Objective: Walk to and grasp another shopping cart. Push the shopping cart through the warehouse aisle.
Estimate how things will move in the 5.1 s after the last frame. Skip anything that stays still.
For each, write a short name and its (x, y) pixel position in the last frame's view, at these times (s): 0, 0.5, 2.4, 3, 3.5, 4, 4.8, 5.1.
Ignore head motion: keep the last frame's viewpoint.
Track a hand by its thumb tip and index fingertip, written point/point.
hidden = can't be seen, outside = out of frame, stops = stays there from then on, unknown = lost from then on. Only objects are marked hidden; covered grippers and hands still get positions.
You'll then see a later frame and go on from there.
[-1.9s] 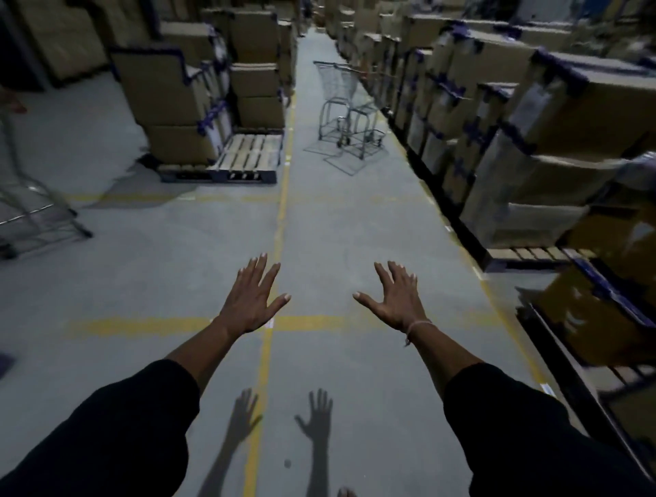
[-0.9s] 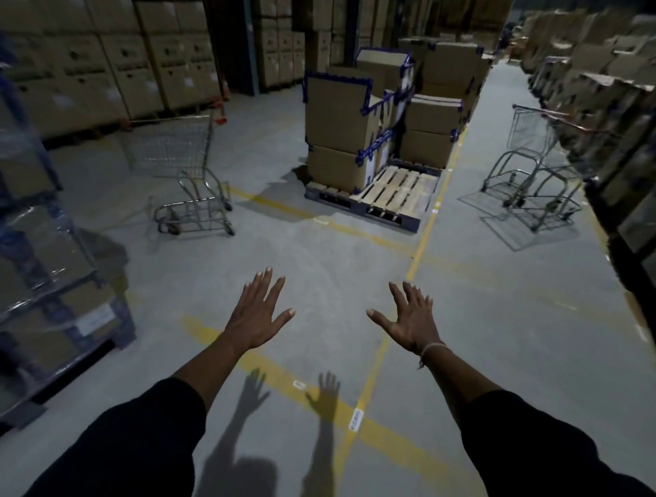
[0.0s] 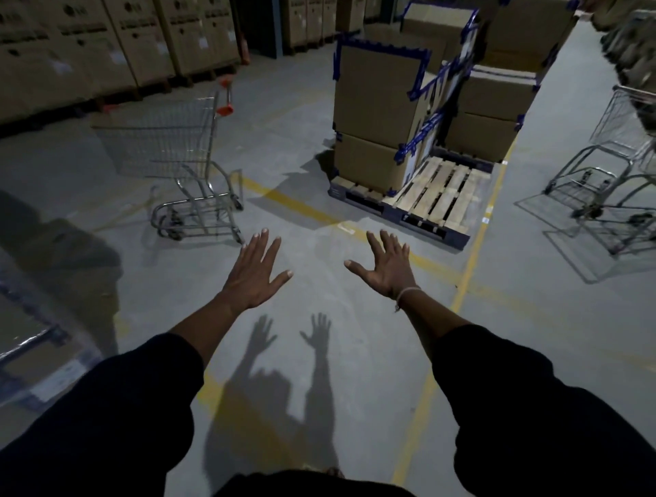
wire shopping cart with orange handle ends: (179, 164) (179, 164) (180, 146) (180, 154) (179, 145) (197, 130) (226, 116) (241, 115)
left hand: (289, 271)/(275, 237) (271, 187)/(261, 166) (239, 95)/(224, 94) unknown
right hand: (348, 261)/(369, 232) (309, 179)/(328, 163) (241, 86)/(225, 71) (233, 99)/(232, 99) (235, 99)/(234, 98) (237, 100)/(240, 98) stops

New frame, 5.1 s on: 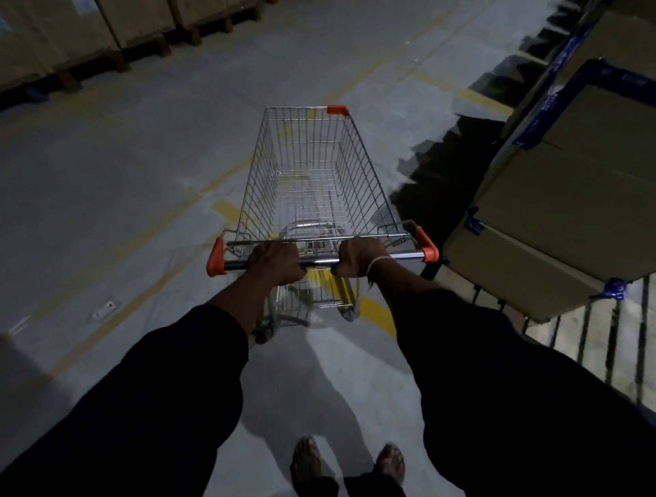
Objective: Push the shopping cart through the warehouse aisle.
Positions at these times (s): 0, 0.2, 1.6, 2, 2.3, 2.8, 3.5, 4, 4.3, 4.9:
wire shopping cart with orange handle ends: (310, 205) (335, 210) (565, 461) outside outside outside hidden hidden hidden hidden
left hand: (306, 272)/(291, 259) (316, 281)/(305, 275) outside/(454, 492) outside outside outside outside outside unknown
right hand: (334, 267)/(346, 258) (346, 282)/(358, 274) outside outside outside outside outside unknown

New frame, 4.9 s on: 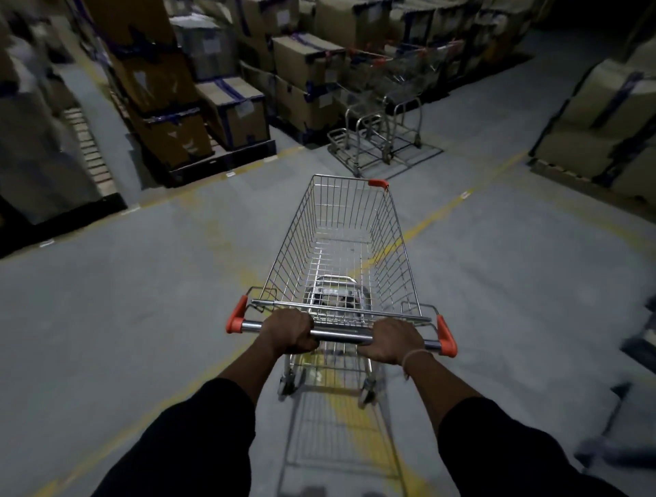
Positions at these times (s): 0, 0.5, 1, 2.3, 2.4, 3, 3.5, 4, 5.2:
wire shopping cart with orange handle ends: (340, 262) (369, 219) (375, 189) (361, 126) (360, 123) (353, 110) (338, 99) (326, 93) (317, 87)
left hand: (315, 339)/(303, 330) (358, 261)/(346, 257) (382, 213)/(370, 213) (383, 119)/(373, 124) (383, 117)/(374, 119) (381, 100)/(374, 104) (364, 88)/(358, 91) (352, 82)/(346, 84) (343, 76)/(338, 78)
right hand: (352, 347)/(376, 340) (390, 265)/(412, 262) (409, 212)/(423, 212) (398, 120)/(408, 120) (399, 116)/(408, 116) (394, 100)/(400, 100) (376, 86)/(382, 86) (363, 80)/(371, 75) (354, 75)/(361, 72)

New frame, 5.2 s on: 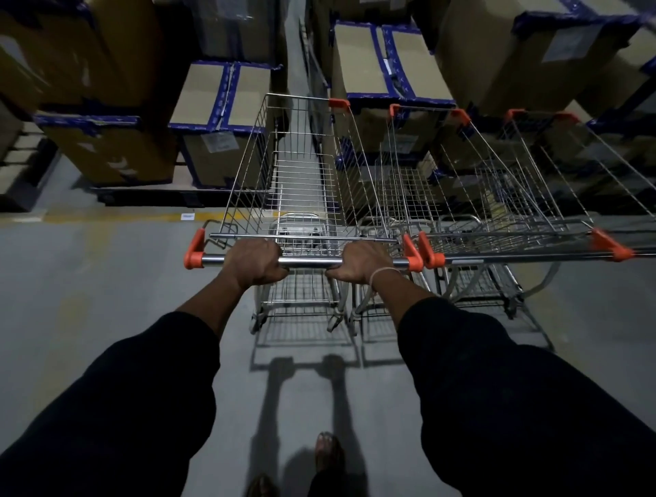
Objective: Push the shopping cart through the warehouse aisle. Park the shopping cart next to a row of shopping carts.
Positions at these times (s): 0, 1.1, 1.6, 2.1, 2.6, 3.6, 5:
wire shopping cart with orange handle ends: (302, 195) (304, 210) (304, 210) hidden hidden hidden hidden
left hand: (286, 268)/(268, 266) (169, 291)/(157, 241) outside outside outside unknown
right hand: (324, 271)/(354, 269) (224, 268)/(249, 225) outside outside outside outside unknown

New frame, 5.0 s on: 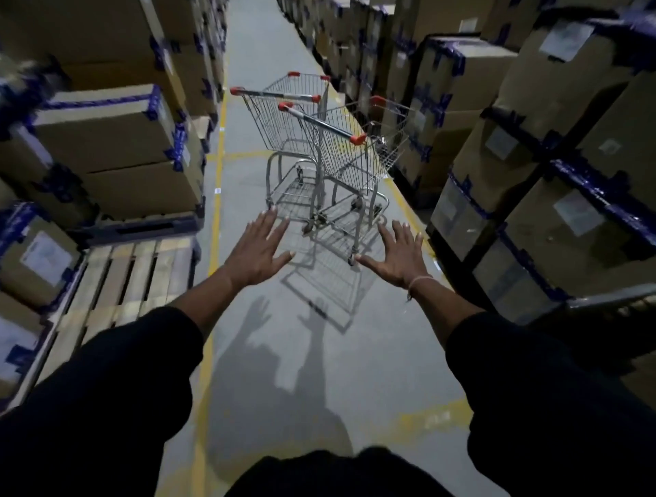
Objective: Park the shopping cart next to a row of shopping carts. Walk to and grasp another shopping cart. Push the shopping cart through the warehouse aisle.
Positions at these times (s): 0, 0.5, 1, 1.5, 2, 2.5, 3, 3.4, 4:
wire shopping cart with orange handle ends: (354, 164) (354, 164) (354, 164) (333, 108) (326, 99) (320, 105) (316, 123) (323, 137) (329, 163)
left hand: (295, 252)/(285, 218) (294, 170)/(291, 150) (304, 114)/(301, 100) (308, 112)/(312, 110) (309, 113)/(298, 119) (302, 127)/(291, 127) (288, 146)/(280, 142) (290, 155)/(290, 152) (289, 169)/(304, 169)
right hand: (358, 255)/(379, 222) (339, 172)/(358, 154) (328, 118)/(344, 113) (311, 124)/(330, 130) (312, 120)/(330, 135) (304, 134)/(320, 146) (289, 154)/(303, 169) (288, 161)/(295, 181) (286, 175)/(281, 201)

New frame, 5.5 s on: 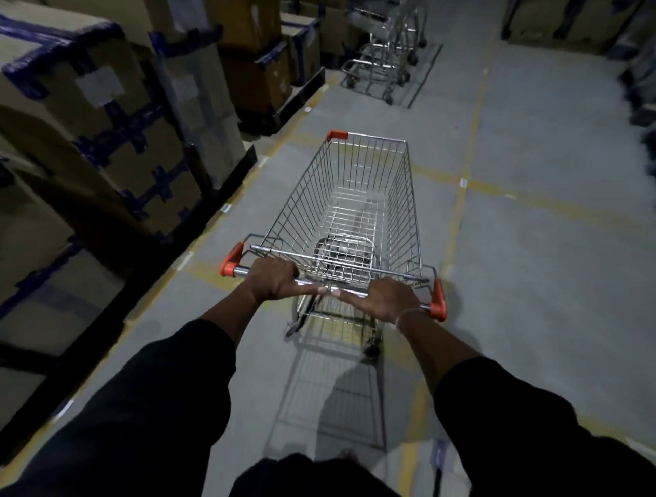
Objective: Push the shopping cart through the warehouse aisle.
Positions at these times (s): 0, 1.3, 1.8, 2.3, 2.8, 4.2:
wire shopping cart with orange handle ends: (351, 223) (408, 79) (425, 43) (424, 21) outside outside
left hand: (323, 292)/(279, 286) (397, 117)/(370, 120) (416, 75)/(390, 84) (420, 50)/(396, 57) (418, 23)/(395, 33) outside
right hand: (334, 296)/(375, 309) (408, 116)/(432, 134) (424, 75)/(445, 90) (427, 47)/(445, 61) (422, 26)/(439, 36) outside

